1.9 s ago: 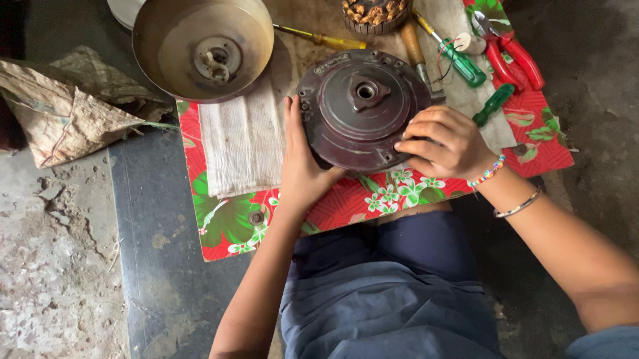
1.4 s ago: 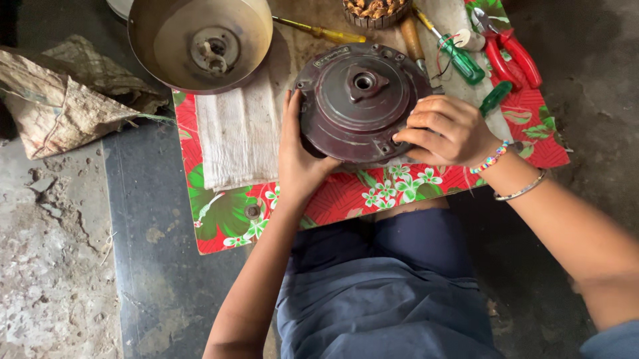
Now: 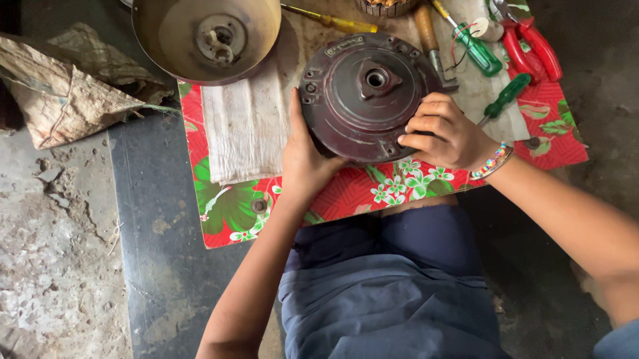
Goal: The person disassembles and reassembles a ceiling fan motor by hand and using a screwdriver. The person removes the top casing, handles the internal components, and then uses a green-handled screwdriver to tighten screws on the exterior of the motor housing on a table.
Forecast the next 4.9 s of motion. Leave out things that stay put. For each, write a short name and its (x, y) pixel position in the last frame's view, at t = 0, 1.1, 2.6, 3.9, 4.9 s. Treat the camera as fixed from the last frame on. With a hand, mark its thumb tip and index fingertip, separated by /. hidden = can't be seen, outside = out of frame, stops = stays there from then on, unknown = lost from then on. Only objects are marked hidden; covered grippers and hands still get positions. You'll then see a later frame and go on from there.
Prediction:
small metal housing screw: (400, 143) (402, 141) (386, 139) (383, 142) (417, 140)
left hand: (352, 152)/(288, 88) (354, 156)/(312, 91) (340, 140)/(283, 86) (241, 89)/(279, 55) (275, 112)/(295, 84)
right hand: (410, 154)/(402, 138) (411, 145)/(405, 140) (389, 146)/(393, 137) (463, 70)/(428, 79) (412, 52)/(415, 48)

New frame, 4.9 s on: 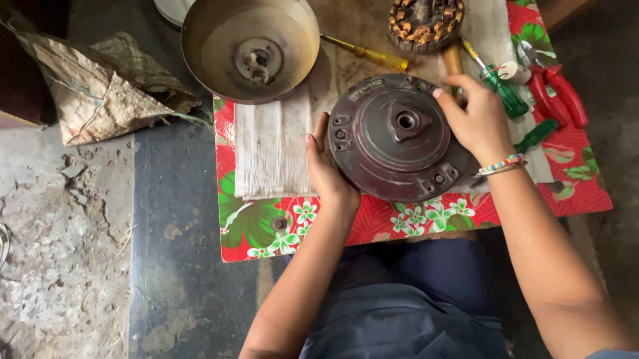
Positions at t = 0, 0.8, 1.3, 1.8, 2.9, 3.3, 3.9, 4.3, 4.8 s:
maroon fan motor housing: (401, 138) (397, 142) (394, 141) (387, 122) (395, 108) (395, 105) (385, 105) stops
small metal housing screw: (439, 178) (430, 190) (431, 186) (422, 127) (434, 124) (428, 120) (419, 121) (420, 123) (420, 128)
left hand: (305, 139)/(325, 114) (302, 143)/(328, 117) (304, 136)/(323, 114) (294, 104)/(316, 98) (362, 142)/(330, 79) (393, 131)/(326, 83) (379, 137)/(316, 89) (389, 132)/(310, 88) (390, 133)/(311, 88)
right hand: (440, 95)/(442, 91) (453, 100)/(448, 118) (484, 129)/(462, 108) (488, 78)/(457, 67) (464, 76)/(462, 61) (462, 73)/(456, 58) (434, 121)/(440, 85) (432, 119)/(427, 91) (443, 119)/(421, 101)

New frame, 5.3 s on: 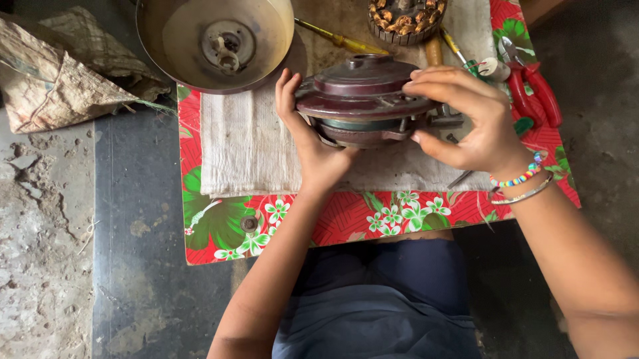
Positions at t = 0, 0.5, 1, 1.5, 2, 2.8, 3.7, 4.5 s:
maroon fan motor housing: (365, 101) (364, 103) (362, 103) (369, 122) (368, 131) stops
green-handled screwdriver with bare steel shaft: (517, 131) (517, 131) (517, 131) (517, 131) (517, 131) (517, 131) (491, 145) (539, 123)
small metal housing screw: (403, 124) (402, 129) (401, 127) hidden hidden (397, 183) stops
left hand: (370, 125)/(292, 80) (368, 129)/(294, 83) (365, 130)/(296, 86) (351, 170)/(301, 121) (341, 194)/(308, 130) (341, 193)/(308, 131) (343, 193)/(309, 131) (339, 198)/(309, 135)
right hand: (421, 132)/(410, 94) (395, 144)/(408, 101) (389, 144)/(404, 100) (396, 170)/(403, 158) (399, 183)/(396, 179) (429, 180)/(408, 172) (481, 136)/(497, 146) (480, 151)/(465, 155)

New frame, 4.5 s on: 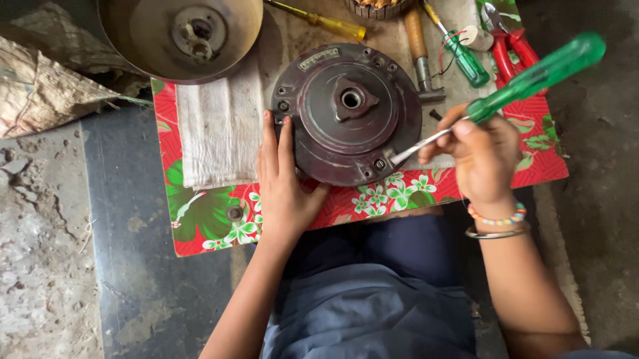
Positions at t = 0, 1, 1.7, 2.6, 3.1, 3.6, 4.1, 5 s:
green-handled screwdriver with bare steel shaft: (499, 100) (470, 124) (520, 126) (524, 96) (537, 123) (517, 133) (479, 132) (461, 118)
left hand: (324, 181)/(285, 120) (325, 179)/(286, 116) (321, 183)/(285, 119) (397, 106)/(388, 64) (399, 103)/(387, 57) (396, 105)/(385, 59) (395, 107)/(384, 62) (468, 136)/(489, 92)
right hand: (464, 124)/(449, 128) (425, 139)/(417, 143) (452, 139)/(448, 149) (478, 128)/(468, 123) (498, 120)/(486, 139) (500, 137)/(473, 149) (432, 135)/(426, 144) (416, 158)/(406, 124)

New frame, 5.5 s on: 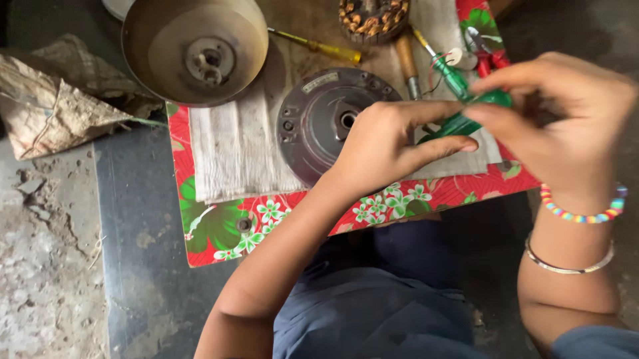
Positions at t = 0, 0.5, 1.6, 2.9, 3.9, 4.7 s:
maroon fan motor housing: (341, 130) (341, 134) (342, 128) (342, 129) (347, 128) (339, 103)
green-handled screwdriver with bare steel shaft: (459, 123) (426, 143) (413, 153) (481, 127) (430, 114) (430, 114)
small metal housing screw: hidden (371, 179) (371, 176) (373, 175) (373, 175) (363, 103)
left hand: (471, 151)/(462, 112) (369, 120)/(367, 83) (360, 111)/(354, 86) (362, 117)/(353, 84) (311, 178)/(279, 89) (305, 147)/(274, 88)
right hand: (478, 106)/(489, 77) (474, 124)/(437, 125) (416, 164)/(395, 129) (541, 91)/(502, 101) (395, 129)/(392, 77) (392, 112)/(386, 66)

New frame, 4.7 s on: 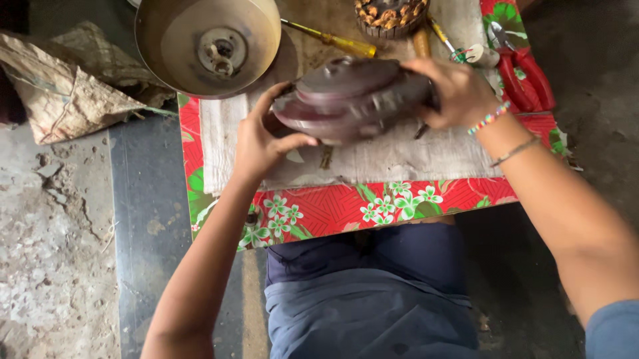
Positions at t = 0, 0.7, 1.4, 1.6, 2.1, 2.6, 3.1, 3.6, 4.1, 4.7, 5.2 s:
maroon fan motor housing: (352, 101) (348, 88) (347, 90) (343, 89) (342, 92) (343, 90) (345, 94) stops
small metal housing screw: (377, 102) (374, 80) (380, 83) (377, 84) (377, 92) (376, 84) (382, 97) (386, 111) (382, 110) (384, 108) (384, 105)
left hand: (316, 143)/(287, 82) (312, 131)/(284, 78) (314, 130)/(285, 79) (315, 130)/(285, 78) (314, 133)/(286, 77) (315, 131)/(285, 78) (317, 135)/(288, 78) stops
right hand: (408, 112)/(404, 64) (408, 95)/(404, 50) (426, 65)/(408, 39) (387, 82)/(371, 72) (383, 92)/(382, 79) (388, 74)/(377, 63) (388, 102)/(398, 89) (399, 109)/(389, 102) (379, 115)/(396, 100) (393, 109)/(381, 99) (385, 106)/(396, 92)

